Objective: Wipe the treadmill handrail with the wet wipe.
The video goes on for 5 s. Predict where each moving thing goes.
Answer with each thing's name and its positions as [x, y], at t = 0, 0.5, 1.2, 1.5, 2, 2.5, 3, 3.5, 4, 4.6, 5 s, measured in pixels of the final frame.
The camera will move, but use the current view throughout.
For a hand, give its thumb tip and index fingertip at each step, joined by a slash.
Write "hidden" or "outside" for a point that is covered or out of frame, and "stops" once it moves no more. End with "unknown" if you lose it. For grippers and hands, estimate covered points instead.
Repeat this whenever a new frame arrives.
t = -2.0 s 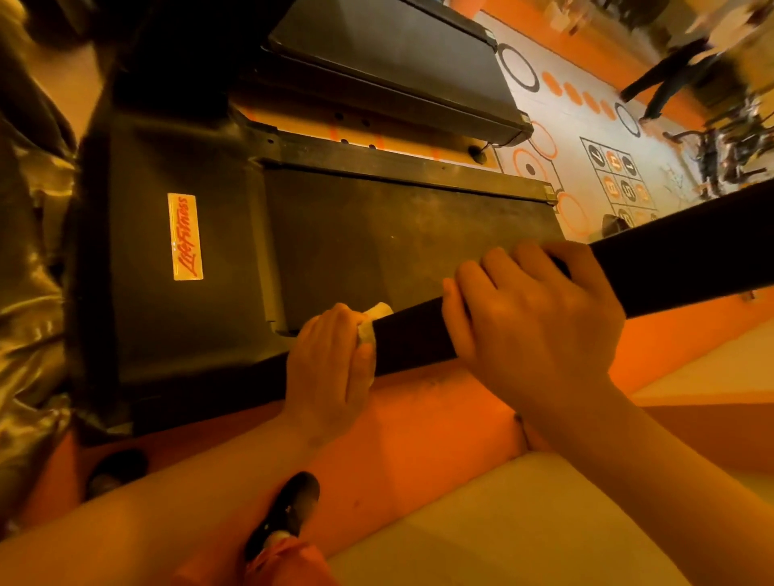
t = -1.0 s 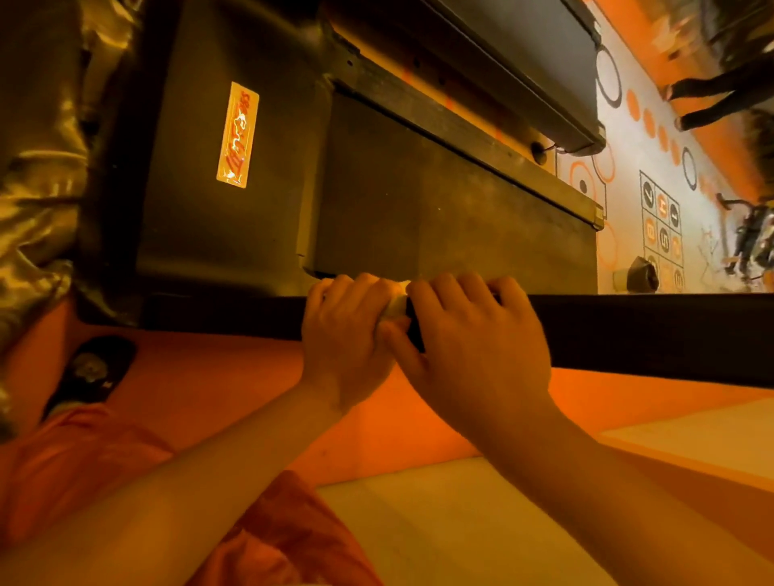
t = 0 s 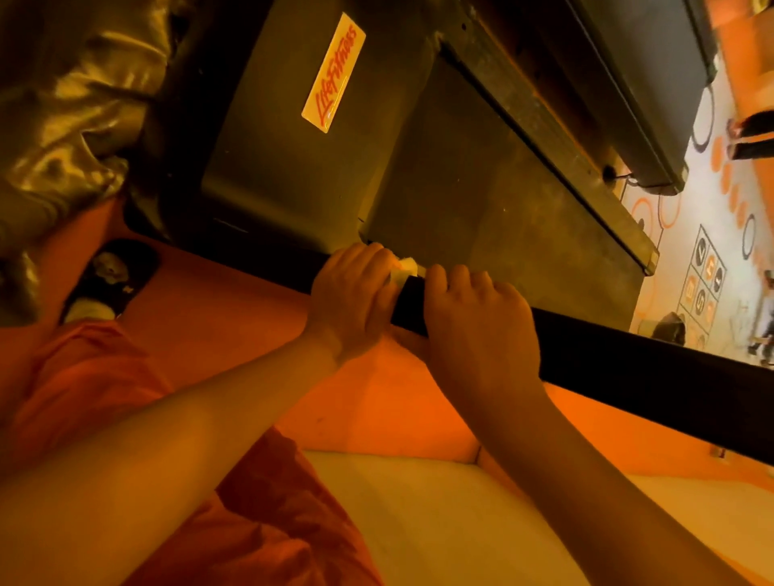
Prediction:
white wet wipe: [403, 269] [348, 256] [243, 221] [228, 219] [301, 247] [425, 362] outside hidden outside outside [547, 397]
left hand: [400, 263]/[389, 279] [343, 249]/[338, 265] [249, 243]/[242, 216] [234, 253]/[222, 219] [324, 278]/[313, 255] [390, 312]/[395, 325] outside unknown
right hand: [403, 337]/[450, 314] [334, 283]/[380, 291] [307, 270]/[355, 279] [307, 269]/[354, 275] [322, 301]/[328, 297] [424, 378]/[453, 324] outside unknown

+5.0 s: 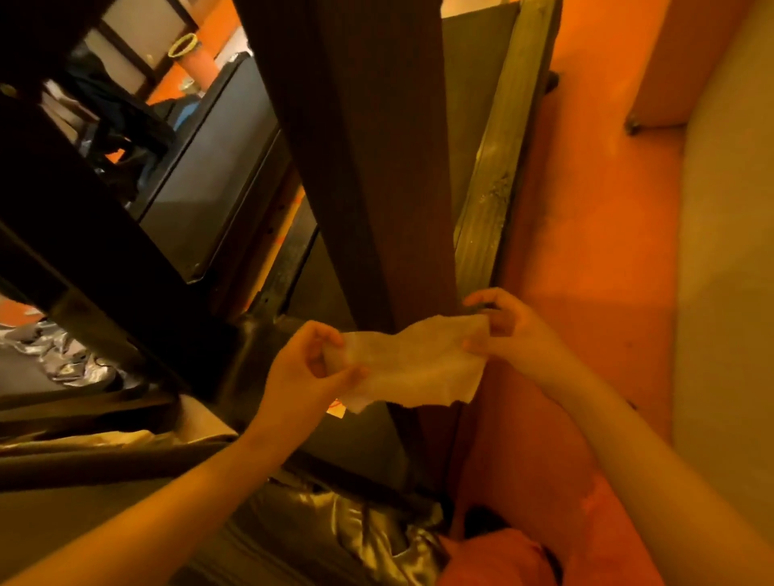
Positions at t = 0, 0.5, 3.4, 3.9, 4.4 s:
white wet wipe: [409, 364] [450, 409] [462, 386] stops
left hand: [380, 372]/[350, 349] [435, 426]/[404, 419] [443, 421]/[411, 417] [438, 428]/[407, 421] [433, 412]/[385, 409]
right hand: [459, 347]/[460, 309] [481, 377]/[485, 361] [462, 384]/[459, 387] unknown

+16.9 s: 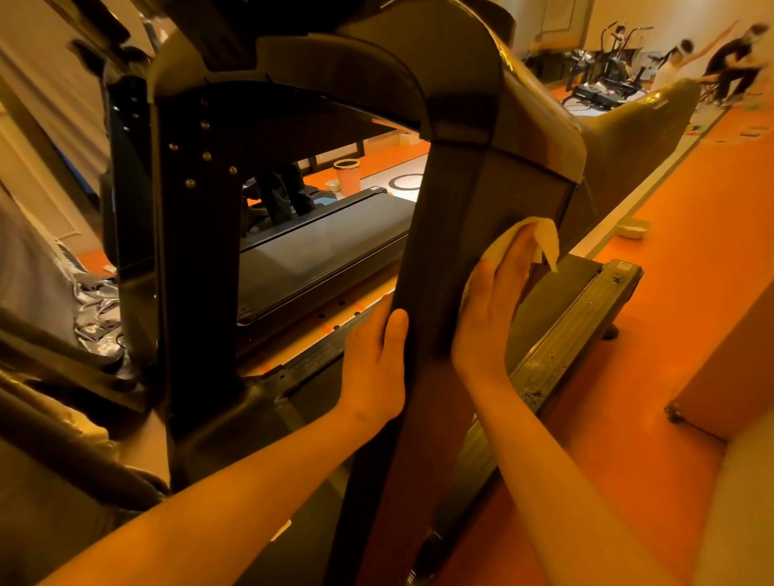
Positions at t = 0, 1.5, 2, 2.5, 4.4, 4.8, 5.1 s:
white wet wipe: [524, 245] [509, 193] [552, 196] [548, 239] [463, 369] [449, 387] [488, 409]
left hand: [403, 302]/[420, 283] [397, 299]/[411, 293] [396, 301]/[420, 292] [399, 305]/[417, 292] [396, 311]/[417, 320] [396, 336]/[405, 330] [459, 395]/[443, 329]
right hand: [486, 259]/[531, 230] [482, 168]/[550, 170] [528, 169]/[542, 155] [520, 236]/[536, 229] [436, 379]/[457, 360] [432, 386]/[444, 368] [473, 404]/[481, 403]

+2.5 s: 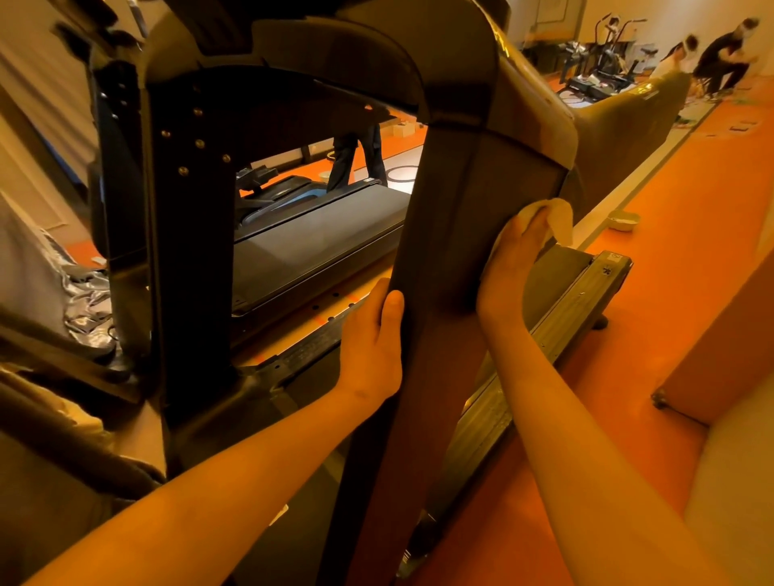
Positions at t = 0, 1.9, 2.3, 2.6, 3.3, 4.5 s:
white wet wipe: [541, 222] [458, 347] [445, 365] [482, 386] [715, 386] [717, 280]
left hand: [397, 284]/[414, 274] [394, 291]/[414, 301] [394, 315]/[402, 311] [455, 368]/[440, 306] [628, 371]/[637, 356] [632, 277]/[634, 270]
right hand: [514, 218]/[530, 214] [432, 356]/[452, 339] [428, 363]/[440, 347] [468, 381]/[476, 381] [716, 380]/[725, 382] [720, 266]/[724, 285]

